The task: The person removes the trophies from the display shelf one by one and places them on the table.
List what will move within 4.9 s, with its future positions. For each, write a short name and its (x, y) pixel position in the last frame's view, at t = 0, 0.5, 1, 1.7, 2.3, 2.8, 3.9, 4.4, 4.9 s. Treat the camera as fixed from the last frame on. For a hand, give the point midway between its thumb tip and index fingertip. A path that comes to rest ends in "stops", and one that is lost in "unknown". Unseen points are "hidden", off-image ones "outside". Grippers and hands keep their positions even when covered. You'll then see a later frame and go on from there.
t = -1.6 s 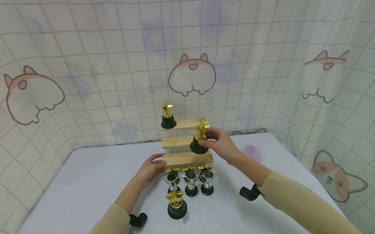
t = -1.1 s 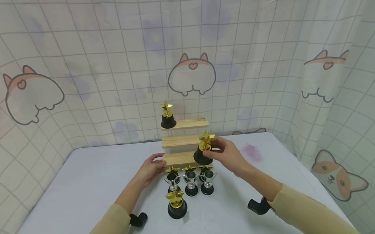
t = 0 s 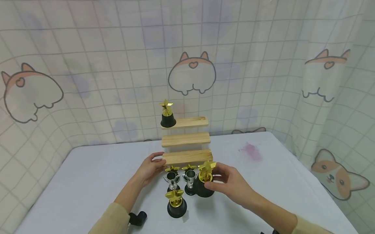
gold star trophy with black base: (205, 180) (203, 191) (201, 198) (196, 201) stops
right hand: (203, 173) (201, 185) (198, 191) (194, 195) (195, 194) (207, 191) (214, 152) (205, 138) (196, 127)

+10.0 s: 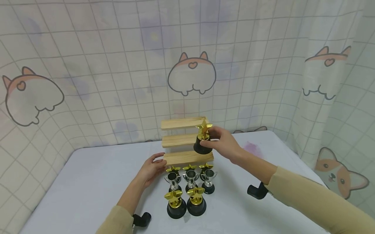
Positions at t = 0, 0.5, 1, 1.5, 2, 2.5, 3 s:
gold star trophy with black base: (203, 138) (214, 148) (224, 159) (231, 173) (227, 185) (222, 195) (217, 198)
right hand: (201, 137) (211, 146) (221, 156) (227, 168) (224, 179) (218, 190) (215, 194)

